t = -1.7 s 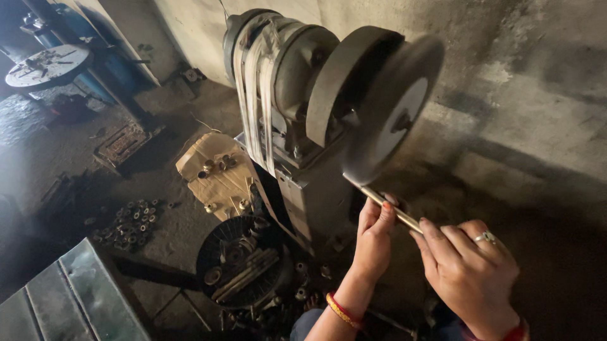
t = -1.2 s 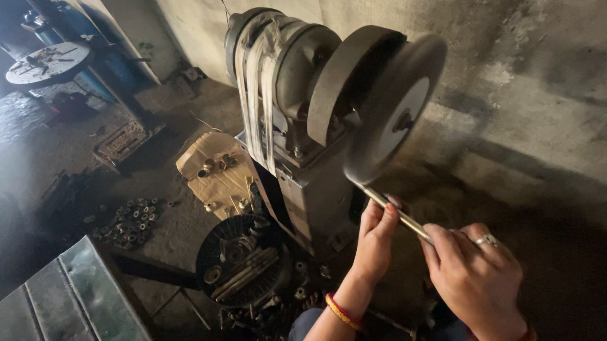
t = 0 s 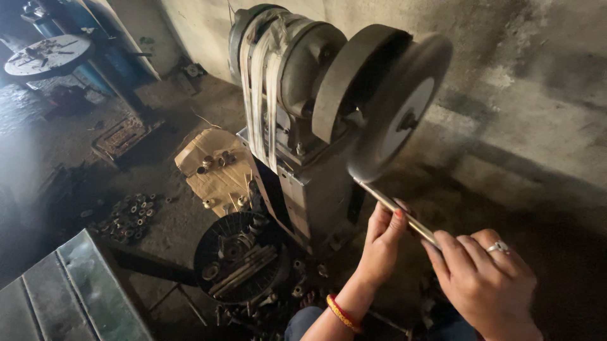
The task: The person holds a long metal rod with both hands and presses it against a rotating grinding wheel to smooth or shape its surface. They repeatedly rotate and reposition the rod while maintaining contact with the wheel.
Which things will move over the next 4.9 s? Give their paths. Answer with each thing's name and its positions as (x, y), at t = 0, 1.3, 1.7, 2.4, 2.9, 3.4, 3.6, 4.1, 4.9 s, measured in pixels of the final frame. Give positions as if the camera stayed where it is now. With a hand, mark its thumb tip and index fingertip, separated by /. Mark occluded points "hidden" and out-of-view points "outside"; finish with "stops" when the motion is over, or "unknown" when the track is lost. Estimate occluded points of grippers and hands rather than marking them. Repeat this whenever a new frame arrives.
long shiny metal rod: (400, 214) (394, 207) (394, 206) (392, 204) (397, 207) (395, 205) (397, 207) stops
left hand: (401, 210)/(405, 210) (390, 201)/(399, 203) (391, 200)/(399, 203) (391, 198)/(399, 201) (397, 203)/(403, 205) (394, 201)/(401, 203) (396, 203)/(403, 204) (396, 203)/(402, 206) (401, 205)/(407, 209)
right hand: (429, 236)/(442, 235) (414, 230)/(430, 224) (415, 230)/(432, 231) (416, 230)/(427, 225) (422, 232)/(431, 226) (417, 232)/(429, 226) (419, 231)/(431, 226) (419, 235)/(432, 229) (425, 234)/(432, 228)

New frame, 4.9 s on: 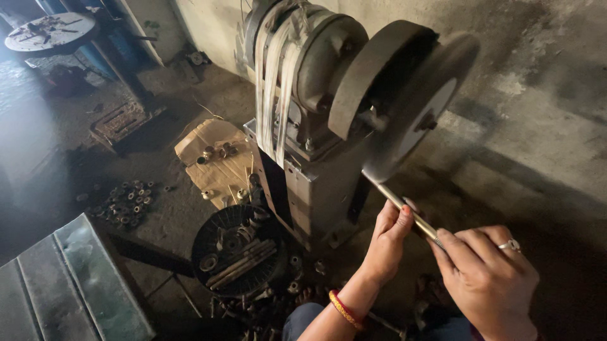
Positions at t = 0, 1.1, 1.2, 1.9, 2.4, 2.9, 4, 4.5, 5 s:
right hand: (433, 237)/(442, 231) (432, 233)/(443, 226) (427, 231)/(437, 222) (436, 228)/(447, 224) (431, 228)/(443, 219) (443, 237)/(456, 227) (439, 227)/(454, 223) (432, 233)/(447, 226) (443, 241)/(454, 232)

